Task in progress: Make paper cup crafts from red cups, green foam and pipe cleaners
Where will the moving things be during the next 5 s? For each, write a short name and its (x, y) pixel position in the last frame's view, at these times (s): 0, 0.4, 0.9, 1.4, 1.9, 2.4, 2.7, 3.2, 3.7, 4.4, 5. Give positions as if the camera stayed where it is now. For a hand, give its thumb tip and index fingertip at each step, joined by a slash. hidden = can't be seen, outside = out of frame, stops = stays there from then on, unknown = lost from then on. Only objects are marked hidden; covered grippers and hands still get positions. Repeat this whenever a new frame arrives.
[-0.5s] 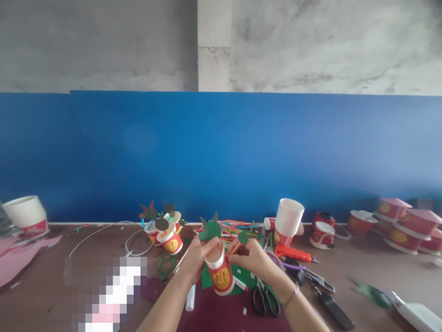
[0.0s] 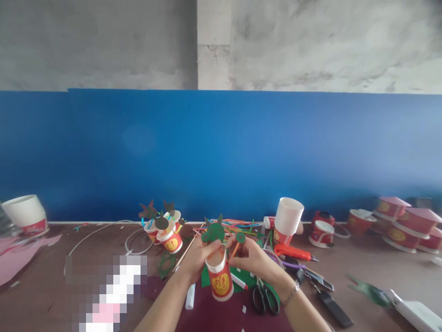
red paper cup figure with green foam head and orange arms: (220, 275) (221, 281) (222, 274) (223, 275) (226, 269) (224, 268) (225, 268) (227, 268) (227, 257) (225, 256) (227, 272)
left hand: (225, 241)/(224, 243) (229, 247)/(228, 250) (224, 239)/(225, 242) (226, 243)/(230, 238) (228, 240)/(231, 238) (218, 234)/(222, 236) (220, 234)/(225, 234) (221, 236)/(226, 237) (213, 230)/(218, 231) (211, 229)/(213, 234) (221, 235)/(221, 232)
right hand: (228, 262)/(229, 253) (231, 281)/(231, 267) (230, 262)/(230, 247) (233, 239)/(237, 254) (234, 239)/(231, 246) (232, 237)/(226, 239) (233, 237)/(227, 234) (233, 237)/(230, 243) (221, 257)/(223, 227) (221, 260)/(223, 231) (226, 241)/(223, 239)

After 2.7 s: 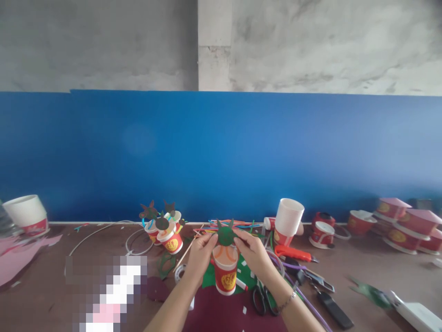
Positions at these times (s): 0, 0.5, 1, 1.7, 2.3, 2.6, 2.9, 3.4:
red paper cup figure with green foam head and orange arms: (226, 269) (228, 269) (227, 257) (226, 257) (228, 272) (236, 250) (235, 273) (233, 283)
left hand: (220, 234)/(225, 235) (222, 237)/(226, 238) (213, 231)/(218, 232) (212, 230)/(213, 235) (221, 236)/(221, 233) (240, 267)/(233, 230) (225, 239)/(223, 236) (220, 239)/(221, 242)
right hand: (234, 238)/(227, 235) (233, 238)/(231, 244) (221, 258)/(224, 228) (221, 261)/(223, 232) (227, 242)/(224, 240) (241, 229)/(237, 229) (230, 241)/(227, 240) (228, 242)/(226, 245)

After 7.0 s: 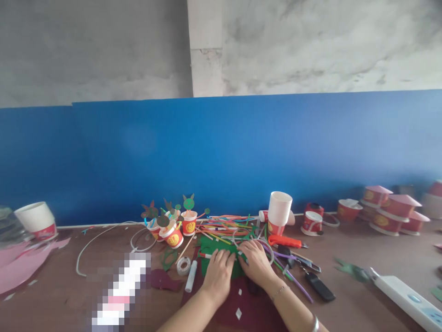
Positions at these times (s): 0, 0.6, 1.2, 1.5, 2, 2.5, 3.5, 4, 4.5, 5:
red paper cup figure with green foam head and orange arms: (189, 222) (189, 222) (187, 219) (191, 218) (211, 250) (220, 260) (210, 255) (215, 271) (215, 260) (215, 264)
white marker with red ends: hidden hidden (224, 230) (227, 230) (231, 232) (228, 230) (258, 218) (223, 248) (228, 256) (230, 256)
left hand: (227, 268)/(236, 257) (221, 271)/(233, 260) (196, 223)/(197, 210) (199, 217)/(203, 218) (215, 256)/(221, 255) (220, 248)/(223, 235) (193, 237)/(192, 257) (199, 236)/(193, 237) (212, 233)/(205, 232) (214, 237)/(207, 233)
right hand: (243, 256)/(236, 252) (219, 262)/(215, 264) (227, 243)/(222, 235) (230, 236)/(226, 231) (231, 235)/(227, 236) (235, 234)/(230, 240) (248, 208)/(241, 219) (214, 236)/(211, 237) (219, 240)/(215, 242) (222, 241)/(224, 247)

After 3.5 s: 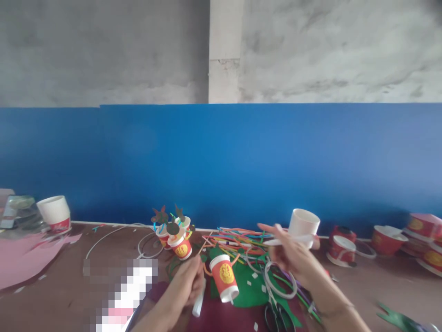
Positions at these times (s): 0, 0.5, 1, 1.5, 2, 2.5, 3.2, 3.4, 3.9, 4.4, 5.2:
red paper cup figure with green foam head and orange arms: (224, 277) (227, 296) (227, 283) (228, 287) stops
white marker with red ends: (285, 242) (239, 270) (245, 282) (248, 283) (247, 284) (247, 285) (248, 286) (246, 288) (243, 284) stops
left hand: (205, 252)/(202, 275) (209, 250)/(203, 250) (225, 249)/(216, 246) (227, 254)/(219, 248) (228, 255)/(221, 250) (228, 255)/(221, 250) (228, 257)/(221, 251) stops
right hand: (269, 226)/(260, 237) (227, 253)/(223, 254) (233, 258)/(227, 259) (236, 261)/(238, 267) (236, 262)/(239, 270) (237, 262)/(239, 270) (238, 264)/(240, 271) (234, 267)/(236, 272) stops

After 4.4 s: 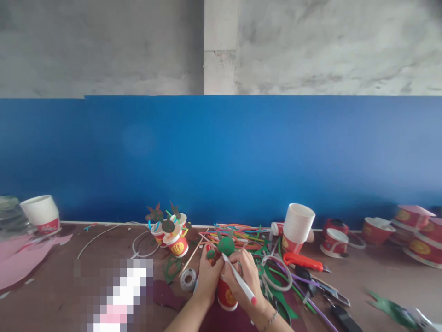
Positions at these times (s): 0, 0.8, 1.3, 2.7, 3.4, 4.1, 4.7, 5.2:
red paper cup figure with green foam head and orange arms: (227, 288) (226, 287) (226, 287) (227, 291) (228, 283) (197, 229) (197, 232) (197, 232)
white marker with red ends: (240, 279) (242, 280) (244, 281) (228, 253) (248, 265) (204, 217) (229, 227) (222, 248)
left hand: (227, 255)/(220, 247) (227, 255)/(220, 249) (227, 255)/(220, 247) (224, 261)/(227, 260) (221, 251)/(215, 241) (218, 271)/(214, 249) (226, 276)/(227, 257) (241, 280)/(239, 295)
right hand: (229, 263)/(230, 269) (230, 263)/(232, 267) (231, 261)/(233, 265) (218, 253)/(214, 258) (232, 265)/(228, 261) (204, 228)/(197, 218) (221, 244)/(220, 227) (270, 221)/(265, 220)

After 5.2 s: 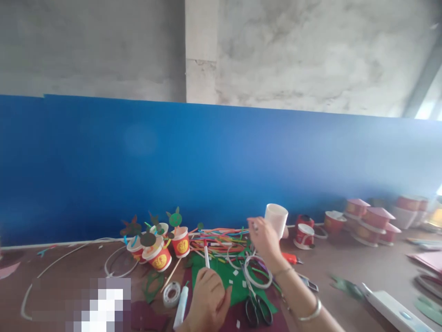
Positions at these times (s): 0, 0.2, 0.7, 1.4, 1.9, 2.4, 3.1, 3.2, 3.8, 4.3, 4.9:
plain red paper cup with gold emblem: (276, 219) (274, 221) (275, 220) (257, 221) (212, 281) (220, 288) (213, 287) (211, 285) (205, 278) stops
black-handled scissors: (255, 304) (255, 304) (255, 304) (255, 304) (250, 295) (245, 293) (236, 305) (236, 306) (239, 314) (245, 317) (247, 315)
left hand: (225, 286)/(224, 301) (226, 288)/(225, 305) (225, 288)/(223, 306) (222, 276)/(222, 270) (220, 280)/(211, 267) (224, 302)/(209, 259) (217, 289)/(209, 269) (215, 286)/(212, 281) (204, 278)/(206, 275) (205, 280)/(208, 277) (206, 280)/(209, 278)
right hand: (251, 223)/(247, 222) (282, 214)/(279, 218) (283, 213)/(280, 219) (271, 214)/(267, 214) (256, 302)/(246, 280) (233, 297)/(231, 274) (230, 317)/(221, 279) (231, 319)/(222, 274) outside/(220, 288) (238, 326)/(220, 291) (236, 320)/(219, 295)

